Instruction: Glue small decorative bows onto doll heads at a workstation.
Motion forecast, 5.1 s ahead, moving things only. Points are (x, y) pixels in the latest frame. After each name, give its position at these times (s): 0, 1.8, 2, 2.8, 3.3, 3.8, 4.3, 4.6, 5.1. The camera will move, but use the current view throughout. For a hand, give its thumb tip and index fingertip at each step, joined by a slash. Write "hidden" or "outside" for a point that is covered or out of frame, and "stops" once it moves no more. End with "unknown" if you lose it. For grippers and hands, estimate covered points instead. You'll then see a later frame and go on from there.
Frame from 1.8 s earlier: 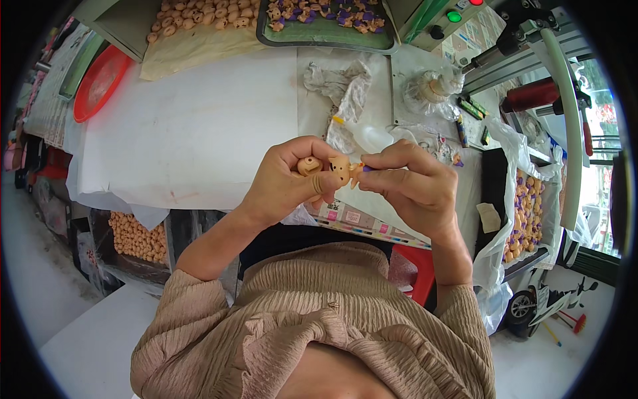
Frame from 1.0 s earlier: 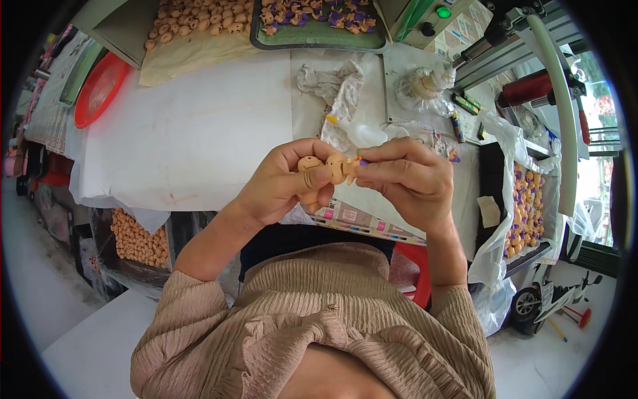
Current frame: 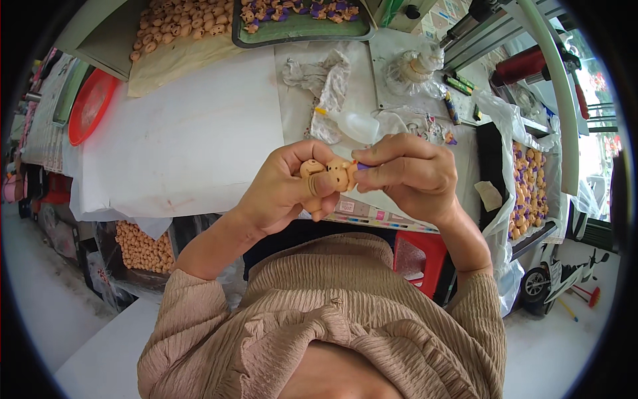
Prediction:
peach doll head: (338, 175) (380, 179) (422, 216) hidden hidden hidden hidden hidden hidden
peach doll head: hidden hidden hidden hidden hidden hidden (343, 163) (317, 159) (308, 153)
peach doll head: hidden hidden hidden hidden hidden hidden (332, 194) (306, 187) (295, 181)
peach doll head: (311, 170) (351, 183) (393, 217) hidden hidden hidden (311, 205) (288, 196) (279, 189)
small purple and peach doll piece: (357, 170) (415, 186) (474, 242) (536, 248) (528, 258) (507, 229) (432, 157) (416, 142) (409, 137)
left hand: (335, 178)/(338, 172) (387, 197)/(386, 172) (429, 228)/(430, 202) unknown
right hand: (365, 179)/(363, 177) (400, 190)/(402, 189) (453, 225)/(434, 220) (530, 223)/(503, 231) (523, 240)/(494, 245) (500, 217)/(474, 221) (432, 149)/(427, 146) (423, 135)/(419, 133) (353, 131)/(364, 111)

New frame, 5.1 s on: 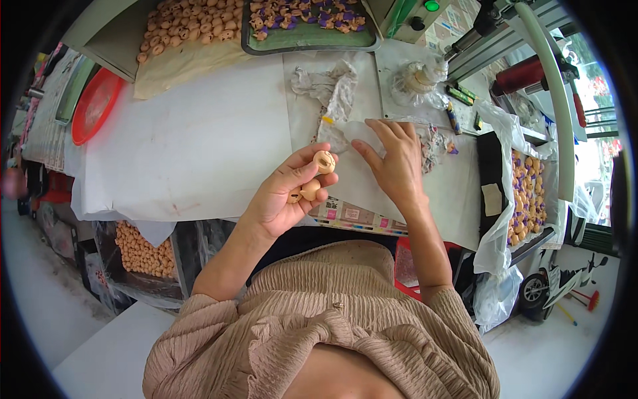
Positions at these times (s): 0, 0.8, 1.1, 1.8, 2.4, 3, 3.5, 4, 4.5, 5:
white glue bottle with yellow nozzle: (360, 136) (399, 175) (392, 182) (393, 186) (391, 186) (393, 189) (393, 189) (398, 192) (391, 164) (374, 153)
peach doll head: (294, 196) (299, 193) (301, 193) (302, 193) (305, 194) stops
left hand: (310, 163)/(324, 146) (316, 164)/(326, 147) (321, 165)/(327, 148) (319, 166)/(325, 147) (322, 168)/(329, 149) (323, 168)/(330, 148) (325, 169)/(332, 148) (324, 169)/(331, 147) (319, 165)/(329, 146) (311, 164)/(327, 149)
right hand: (364, 141)/(374, 122) (376, 186)/(399, 164) (370, 192)/(395, 173) (374, 191)/(398, 173) (372, 191)/(396, 173) (374, 194)/(396, 176) (374, 195)/(397, 177) (379, 198)/(401, 180) (381, 171)/(400, 158) (413, 149)/(421, 136)

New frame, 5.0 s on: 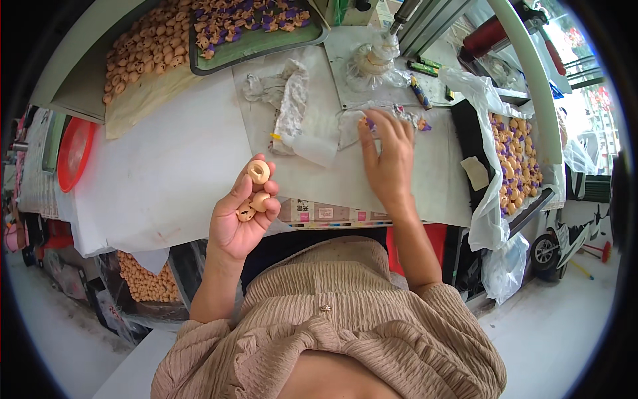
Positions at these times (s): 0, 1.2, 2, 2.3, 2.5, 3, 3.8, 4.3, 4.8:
long white press lever: (539, 70) (539, 70) (539, 70) (539, 70) (539, 70) (539, 70) (539, 70) (560, 71) hidden
peach doll head: (258, 172) (313, 187) (327, 199) (325, 198) (326, 197) (325, 189) (327, 210) (302, 191) (270, 182)
peach doll head: (260, 201) (300, 214) (300, 202) (299, 200) (299, 198) (300, 193) (292, 206) (286, 215) (263, 214)
small purple and peach doll piece: (367, 123) (361, 140) (348, 195) (347, 193) (346, 193) (349, 182) (348, 197) (308, 161) (267, 154)
left hand: (242, 177)/(259, 156) (305, 191)/(316, 170) (328, 209)/(326, 183) (329, 211)/(325, 187) (331, 209)/(327, 184) (333, 199)/(331, 171) (327, 215)/(333, 194) (289, 183)/(306, 163) (251, 179)/(276, 157)
right hand: (357, 134)/(363, 118) (356, 147)/(358, 136) (352, 205)/(345, 190) (350, 206)/(342, 191) (348, 206)/(342, 190) (347, 200)/(345, 179) (343, 209)/(343, 193) (474, 47)/(482, 14) unknown

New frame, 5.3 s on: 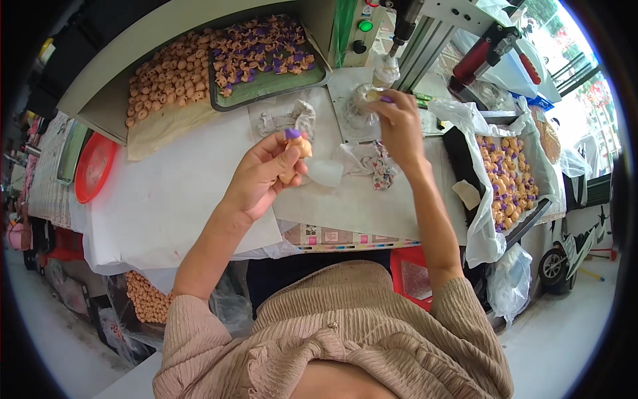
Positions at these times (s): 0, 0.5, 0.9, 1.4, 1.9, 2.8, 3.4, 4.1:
white glue bottle with yellow nozzle: (324, 172) (324, 172) (324, 172) (324, 172) (324, 172) (324, 172) (323, 176) (369, 197)
peach doll head: (301, 150) (370, 94) (381, 98) (383, 95) (381, 97) (373, 96) hidden hidden
peach doll head: (287, 176) hidden hidden hidden hidden hidden (277, 163) (294, 192)
peach doll head: hidden hidden hidden hidden hidden hidden (258, 195) (279, 222)
small purple and peach doll piece: (293, 136) (369, 85) (382, 91) (384, 89) (382, 90) hidden hidden hidden
left hand: (295, 148)/(304, 138) (375, 97)/(364, 89) (387, 101)/(377, 88) (387, 96)/(379, 86) (383, 102)/(377, 88) (337, 104)/(340, 88) (269, 164)/(285, 145) (287, 197)/(293, 180)
right hand: (385, 114)/(375, 103) (499, 167)/(507, 156) (443, 154)/(445, 141) (423, 160)/(422, 147) (451, 59)/(448, 44) (479, 77)/(486, 57) (313, 185)/(317, 160) (336, 208)/(356, 189)

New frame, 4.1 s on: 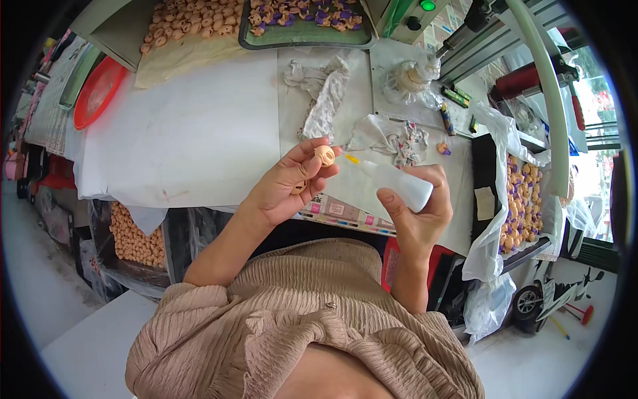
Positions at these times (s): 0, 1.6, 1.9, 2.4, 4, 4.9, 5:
white glue bottle with yellow nozzle: (401, 185) (388, 185) (384, 184) (386, 189) (361, 133) stops
peach doll head: (324, 156) (329, 160) (329, 160) (330, 162) (241, 124) (234, 116) (260, 126)
peach doll head: (297, 187) (301, 189) (300, 188) (302, 189) (217, 163) (211, 153) (232, 159)
small purple and peach doll piece: hidden hidden hidden hidden hidden (242, 96) (268, 117)
left hand: (315, 160)/(325, 141) (319, 164)/(328, 146) (319, 164)/(329, 145) (320, 166)/(329, 146) (221, 121)/(251, 110) (215, 117)/(237, 104) (244, 127)/(264, 112)
right hand: (375, 190)/(405, 174) (369, 187)/(391, 172) (364, 188)/(389, 172) (365, 192)/(389, 175) (313, 54)/(318, 43) (254, 103)/(249, 90) (278, 130)/(270, 115)

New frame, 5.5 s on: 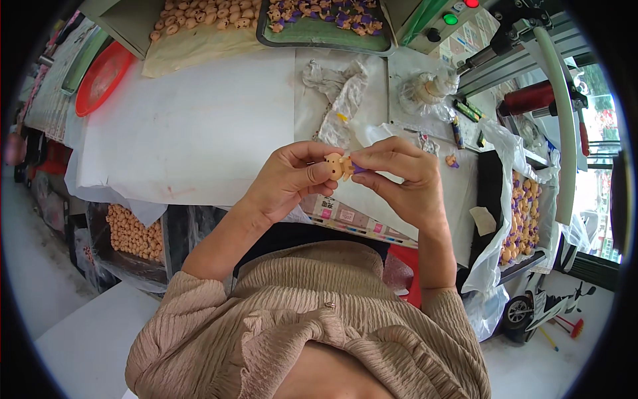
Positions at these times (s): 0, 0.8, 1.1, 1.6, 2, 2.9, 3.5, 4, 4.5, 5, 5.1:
white glue bottle with yellow nozzle: (371, 135) (371, 135) (371, 135) (371, 135) (371, 135) (371, 135) (371, 135) (371, 135) (380, 141) (401, 157) (402, 166)
long white press lever: (563, 118) (563, 118) (577, 126) hidden hidden hidden hidden (567, 131) (564, 120) stops
peach doll head: (334, 166) (346, 162) (349, 139) (349, 136) (376, 126) (463, 102) (471, 107) (471, 97) hidden hidden hidden
peach doll head: hidden hidden hidden hidden hidden hidden hidden hidden (361, 112) (329, 149) (330, 153)
small purple and peach doll piece: hidden hidden hidden (466, 85) (471, 97) hidden hidden hidden hidden hidden hidden
small purple and peach doll piece: (352, 168) (364, 161) (357, 124) (345, 117) (368, 109) (465, 95) (472, 101) hidden hidden hidden hidden
left hand: (328, 166)/(339, 151) (337, 161)/(348, 151) (337, 138)/(348, 125) (338, 134)/(352, 125) (364, 121)/(374, 114) (457, 103)/(459, 88) (464, 108)/(466, 94) (453, 86)/(447, 74) (358, 105)/(374, 96) (321, 149)/(336, 135) (320, 152)/(337, 140)
right hand: (360, 177)/(356, 155) (366, 174)/(364, 151) (535, 97)/(540, 77) unknown

